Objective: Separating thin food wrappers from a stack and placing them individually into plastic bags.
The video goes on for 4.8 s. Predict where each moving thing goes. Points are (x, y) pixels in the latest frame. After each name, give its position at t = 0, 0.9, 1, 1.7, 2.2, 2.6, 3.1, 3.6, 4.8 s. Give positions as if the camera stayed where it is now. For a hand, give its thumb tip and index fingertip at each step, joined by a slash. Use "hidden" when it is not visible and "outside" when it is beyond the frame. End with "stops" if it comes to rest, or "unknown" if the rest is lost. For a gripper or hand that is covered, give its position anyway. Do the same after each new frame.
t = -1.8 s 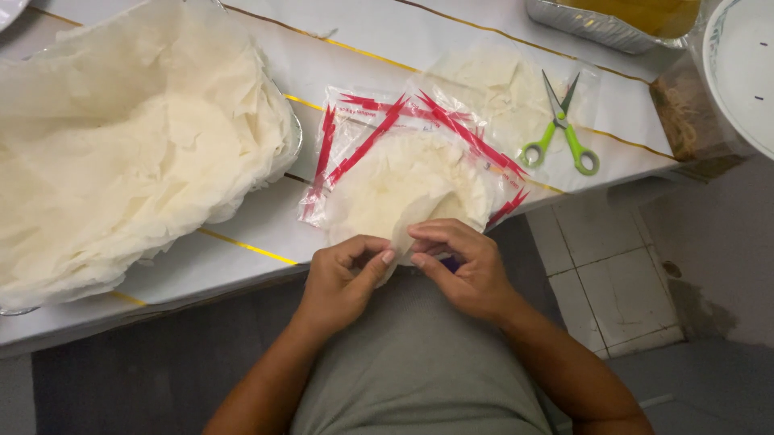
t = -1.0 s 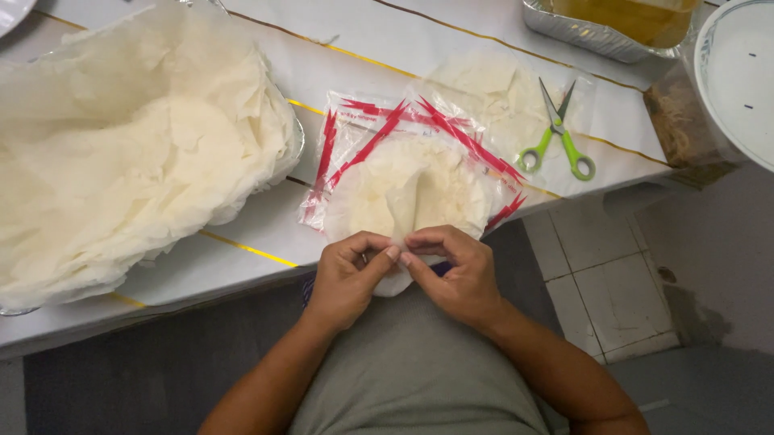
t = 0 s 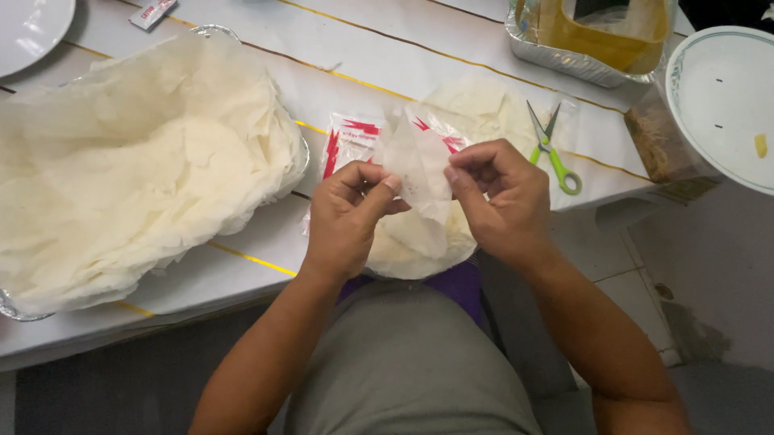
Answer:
thin translucent round food wrapper: (415, 179) (411, 205) (412, 205) (416, 201) (417, 204) (416, 212) stops
left hand: (397, 179)/(396, 177) (403, 191)/(403, 206) (402, 191)/(401, 207) (429, 210)/(419, 209) (420, 204)/(409, 212) (418, 193)/(416, 200) (411, 189)/(414, 199) (400, 181)/(402, 191) (426, 234)/(413, 213)
right hand: (452, 167)/(454, 158) (417, 188)/(419, 187) (419, 184)/(425, 184) (427, 182)/(427, 182) (429, 182)/(430, 189) (419, 198)/(426, 188) (436, 188)/(436, 196) (431, 230)/(452, 207) (431, 219)/(435, 218)

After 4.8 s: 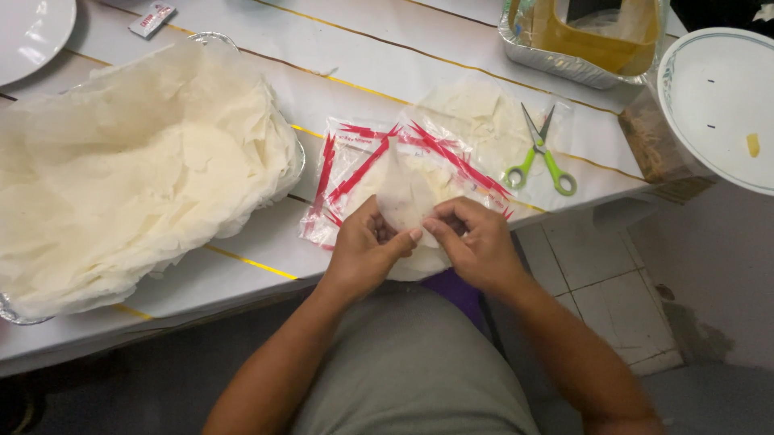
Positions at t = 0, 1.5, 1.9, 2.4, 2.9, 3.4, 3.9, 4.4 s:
thin translucent round food wrapper: (408, 211) (395, 206) (401, 205) (427, 202) (411, 215) (383, 225) stops
left hand: (420, 234)/(408, 214) (406, 254)/(397, 251) (400, 217)/(396, 202) (428, 180)/(424, 178) (400, 198)/(397, 197) (372, 202)/(370, 208) (374, 213)/(376, 219) (372, 216)/(371, 222)
right hand: (425, 219)/(430, 218) (423, 228)/(430, 211) (421, 230)/(428, 208) (429, 180)/(445, 135) (412, 190)/(408, 180) (383, 210)/(380, 211) (382, 211)/(384, 203) (387, 210)/(386, 211)

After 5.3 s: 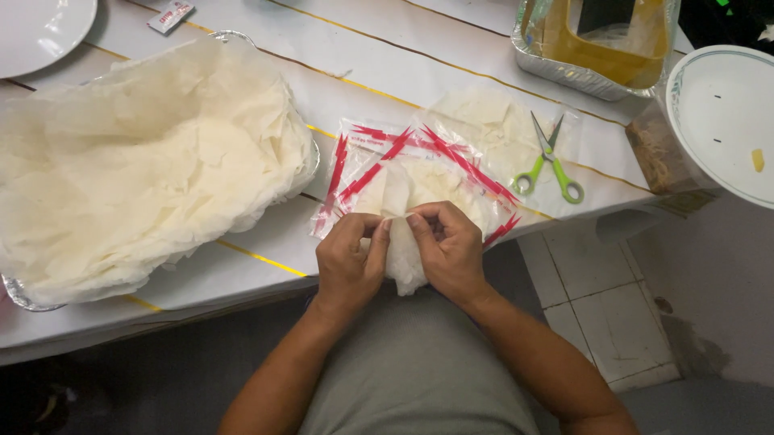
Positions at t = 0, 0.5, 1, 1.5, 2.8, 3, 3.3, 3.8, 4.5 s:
left hand: (385, 220)/(384, 225) (391, 223)/(381, 217) (384, 229)/(383, 205) (383, 234)/(378, 211) (386, 221)/(387, 209) (386, 223)/(385, 210) (386, 223)/(385, 214) (381, 227)/(381, 222) (388, 233)/(387, 226)
right hand: (413, 211)/(409, 213) (397, 217)/(394, 215) (403, 219)/(399, 221) (405, 221)/(403, 222) (396, 222)/(398, 193) (397, 221)/(404, 192) (393, 220)/(394, 214) (400, 222)/(396, 217) (404, 225)/(404, 216)

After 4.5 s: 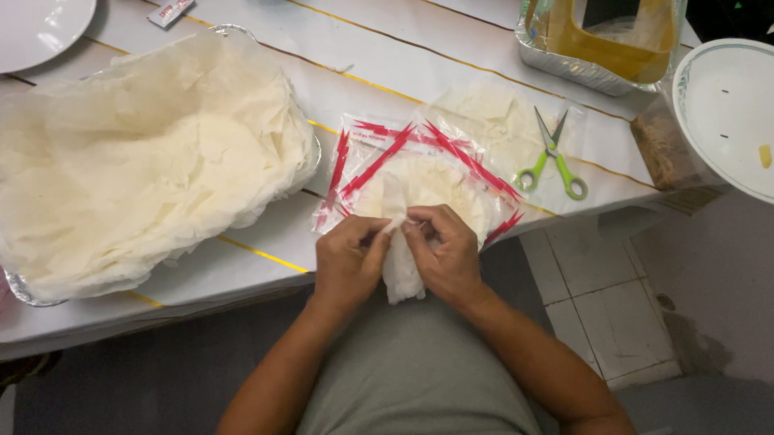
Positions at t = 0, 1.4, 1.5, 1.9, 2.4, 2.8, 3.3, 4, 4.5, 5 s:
thin translucent round food wrapper: (398, 239) (415, 234) (418, 234) (420, 230) (410, 234) (413, 228) (412, 228) (410, 230) (407, 226) (400, 221)
left hand: (390, 230)/(389, 223) (408, 202)/(403, 205) (404, 199)/(401, 205) (402, 200)/(403, 209) (404, 203)/(402, 197) (396, 196)/(397, 195) (393, 190)/(395, 195) (397, 196)/(399, 207) (383, 194)/(386, 208) (370, 195)/(375, 206)
right hand: (406, 222)/(405, 213) (422, 197)/(424, 201) (430, 192)/(429, 198) (440, 189)/(437, 191) (415, 205)/(421, 197) (431, 183)/(425, 193) (428, 194)/(423, 199) (423, 202)/(420, 207) (419, 187)/(420, 204) (417, 178)/(420, 194)

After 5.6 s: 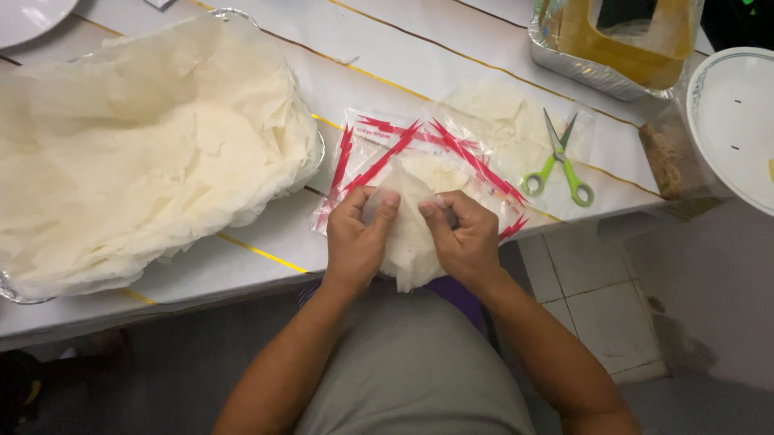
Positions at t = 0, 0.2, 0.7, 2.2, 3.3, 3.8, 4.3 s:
left hand: (395, 192)/(394, 201) (401, 194)/(402, 206) (380, 191)/(390, 203) (373, 185)/(378, 203) (370, 192)/(370, 204) (369, 200)/(371, 213) (373, 206)/(373, 217)
right hand: (423, 197)/(426, 212) (413, 206)/(425, 197) (428, 183)/(428, 198) (454, 183)/(450, 202) (432, 199)/(429, 200) (439, 192)/(435, 202) (449, 194)/(450, 203)

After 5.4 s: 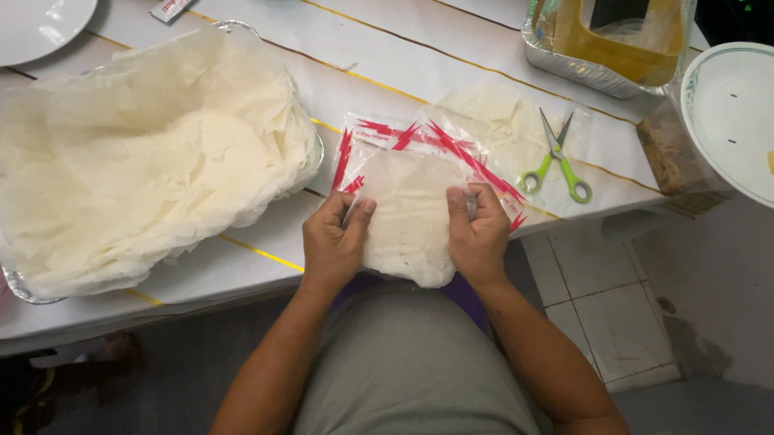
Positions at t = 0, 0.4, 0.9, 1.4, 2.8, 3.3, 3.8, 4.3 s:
thin translucent round food wrapper: (409, 217) (409, 218) (410, 220) (406, 233) (414, 229) stops
left hand: (364, 200)/(365, 211) (363, 201)/(364, 212) (364, 202)/(365, 213) (384, 199)/(373, 196) (373, 195)/(375, 210) (360, 192)/(366, 211) stops
right hand: (456, 190)/(456, 199) (460, 189)/(459, 200) (461, 190)/(459, 200) (444, 210)/(445, 217) (455, 199)/(455, 206) (458, 200)/(456, 209) (460, 202)/(460, 210) (465, 202)/(464, 213)

